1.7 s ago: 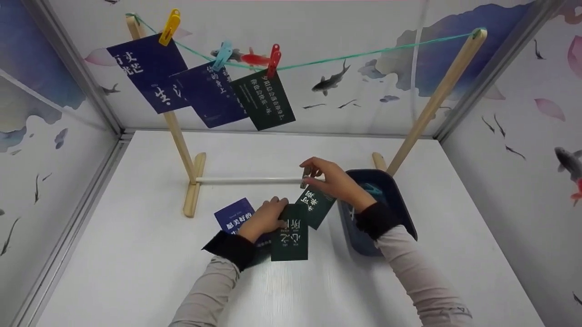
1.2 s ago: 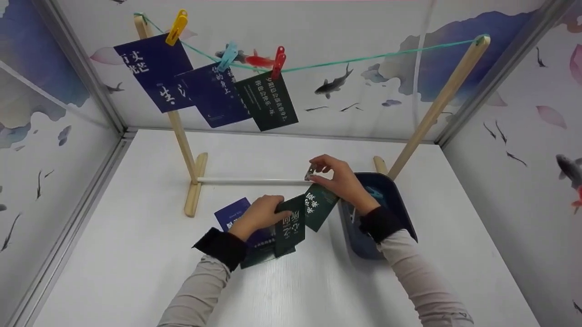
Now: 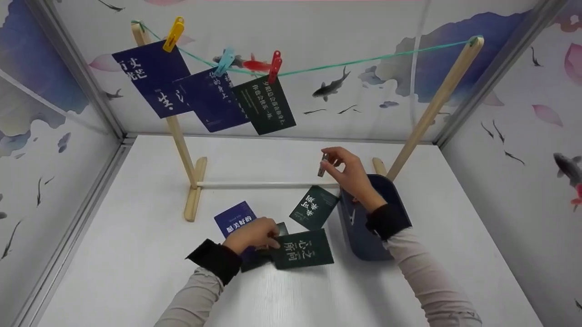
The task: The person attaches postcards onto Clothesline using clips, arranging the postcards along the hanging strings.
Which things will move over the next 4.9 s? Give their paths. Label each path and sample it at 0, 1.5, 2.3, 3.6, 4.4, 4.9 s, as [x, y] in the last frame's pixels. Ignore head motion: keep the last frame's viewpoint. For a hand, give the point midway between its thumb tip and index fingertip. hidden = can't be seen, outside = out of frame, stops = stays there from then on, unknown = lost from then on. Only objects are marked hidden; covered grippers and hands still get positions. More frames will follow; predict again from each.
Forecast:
dark green postcard reading 心之所向: [303, 249] [308, 107] stops
gray clip: [323, 165] [330, 58] [325, 63] [323, 71] stops
left hand: [280, 245] [311, 131] [310, 127] [356, 202] [381, 256] [381, 255]
right hand: [327, 158] [338, 50] [330, 52] [370, 75] [367, 173] [366, 197]

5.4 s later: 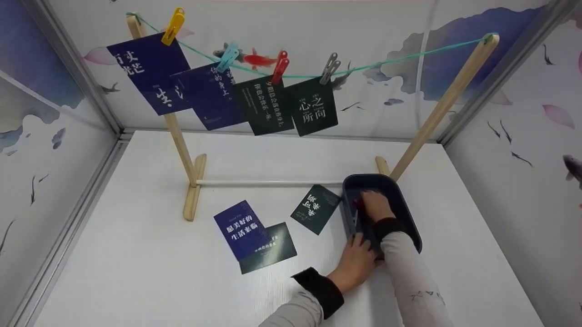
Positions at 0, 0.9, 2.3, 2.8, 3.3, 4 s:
blue postcard reading 愿美好的生活来临: [243, 230] [243, 230] [228, 231] [233, 223] [272, 210] [343, 142]
red clip: [358, 203] [355, 187] [324, 220] [327, 214] [338, 188] [374, 87]
left hand: [380, 257] [378, 249] [225, 222] [229, 220] [266, 200] [328, 144]
right hand: [367, 202] [354, 190] [320, 221] [325, 216] [339, 182] [377, 82]

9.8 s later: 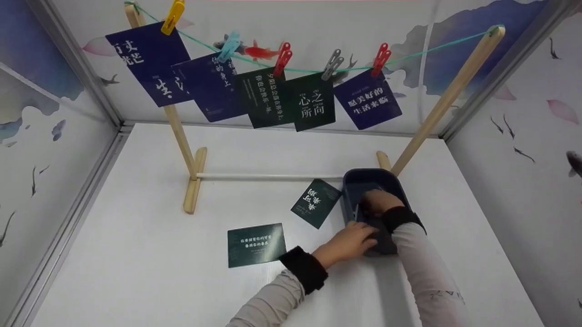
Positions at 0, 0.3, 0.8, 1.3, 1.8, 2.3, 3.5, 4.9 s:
dark green postcard with two lines of small text: [256, 245] [256, 245] [258, 247] [261, 228] [281, 197] [331, 159] [407, 97] [404, 95]
light blue clip: hidden [370, 192] [362, 190] [356, 189] [358, 186] [380, 147] [432, 46] [427, 53]
left hand: [378, 236] [326, 211] [260, 239] [258, 226] [276, 199] [318, 179] [397, 124] unknown

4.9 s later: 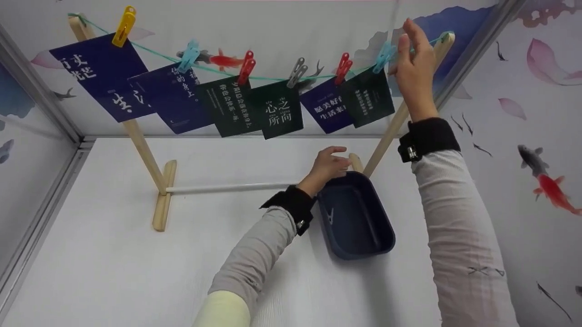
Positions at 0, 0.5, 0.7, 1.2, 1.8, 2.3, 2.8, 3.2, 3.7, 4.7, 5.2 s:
dark green postcard reading 未来可期: [291, 208] [291, 208] [291, 208] [291, 208] [291, 208] [291, 208] [291, 208] [291, 208] [294, 206] [286, 207] [320, 214]
gray clip: [330, 216] [330, 216] [330, 216] [330, 216] hidden hidden hidden [332, 192] [353, 171] [358, 172] [360, 172]
right hand: [405, 34] [403, 87] [384, 109] [348, 149] [327, 194] [328, 201] [328, 201] [335, 191] [349, 169] [349, 177] [357, 172]

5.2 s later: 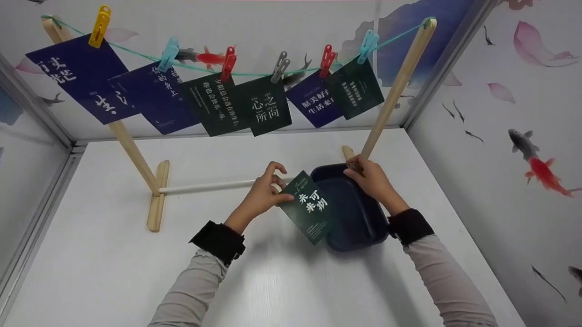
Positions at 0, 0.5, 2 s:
dark green postcard reading 未来可期: [308, 207] [326, 189] [395, 73]
gray clip: [351, 165] [382, 124] [417, 18]
left hand: [294, 186] [319, 170] [375, 64]
right hand: [351, 167] [386, 124] [425, 5]

